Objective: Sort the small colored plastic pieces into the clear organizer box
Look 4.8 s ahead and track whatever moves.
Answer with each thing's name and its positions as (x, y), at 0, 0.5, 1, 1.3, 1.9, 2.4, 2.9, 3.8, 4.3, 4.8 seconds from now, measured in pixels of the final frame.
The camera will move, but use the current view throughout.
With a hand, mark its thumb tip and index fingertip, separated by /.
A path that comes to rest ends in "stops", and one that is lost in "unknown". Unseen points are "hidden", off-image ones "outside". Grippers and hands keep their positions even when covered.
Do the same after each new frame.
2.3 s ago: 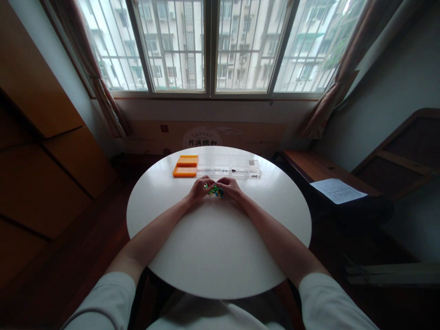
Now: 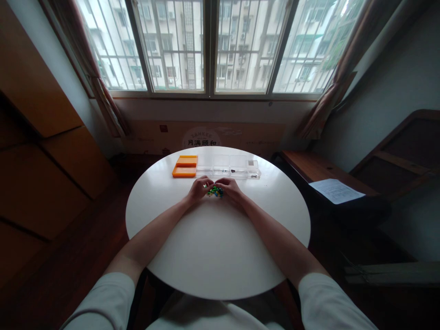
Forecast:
small dark plastic piece: hidden hidden hidden hidden hidden hidden hidden (215, 183) (220, 182) (227, 172)
right hand: (216, 185)/(216, 185) (216, 185)/(214, 185) (216, 184)/(215, 185) (216, 184)/(216, 185) (216, 185)/(217, 185) (216, 185)/(217, 185) (216, 185)/(216, 185) (216, 185)/(216, 185) (219, 181)/(219, 181) (227, 170)/(228, 170)

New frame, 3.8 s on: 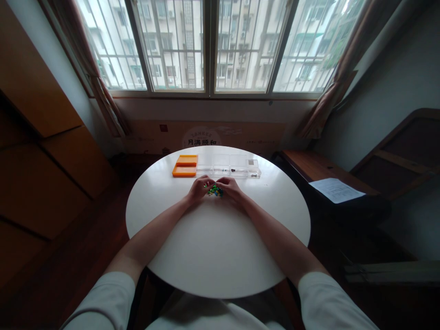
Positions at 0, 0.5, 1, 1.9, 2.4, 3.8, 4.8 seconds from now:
small dark plastic piece: (215, 182) (220, 181) (227, 171) stops
left hand: (215, 185)/(216, 184) (214, 184)/(215, 183) (212, 183)/(214, 183) (205, 178)/(206, 177) (203, 181)/(207, 178) (209, 188)/(207, 186) (209, 179)/(208, 179)
right hand: (216, 184)/(216, 184) (219, 180)/(219, 180) (227, 169)/(228, 169) (222, 183)/(218, 182) stops

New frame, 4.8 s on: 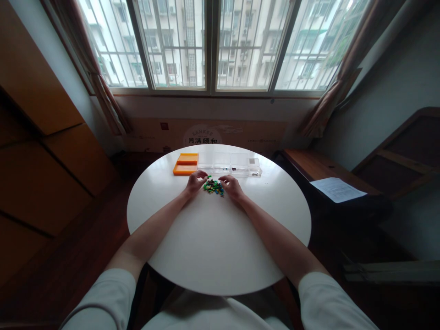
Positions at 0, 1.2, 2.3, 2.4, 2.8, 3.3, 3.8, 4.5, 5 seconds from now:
small green plastic piece: (208, 178) (216, 180) stops
left hand: (209, 178)/(208, 177) (215, 181)/(215, 180) (217, 183)/(216, 182) (217, 183)/(216, 182) (216, 182)/(216, 181) (216, 182)/(216, 180) (216, 182)/(215, 179) stops

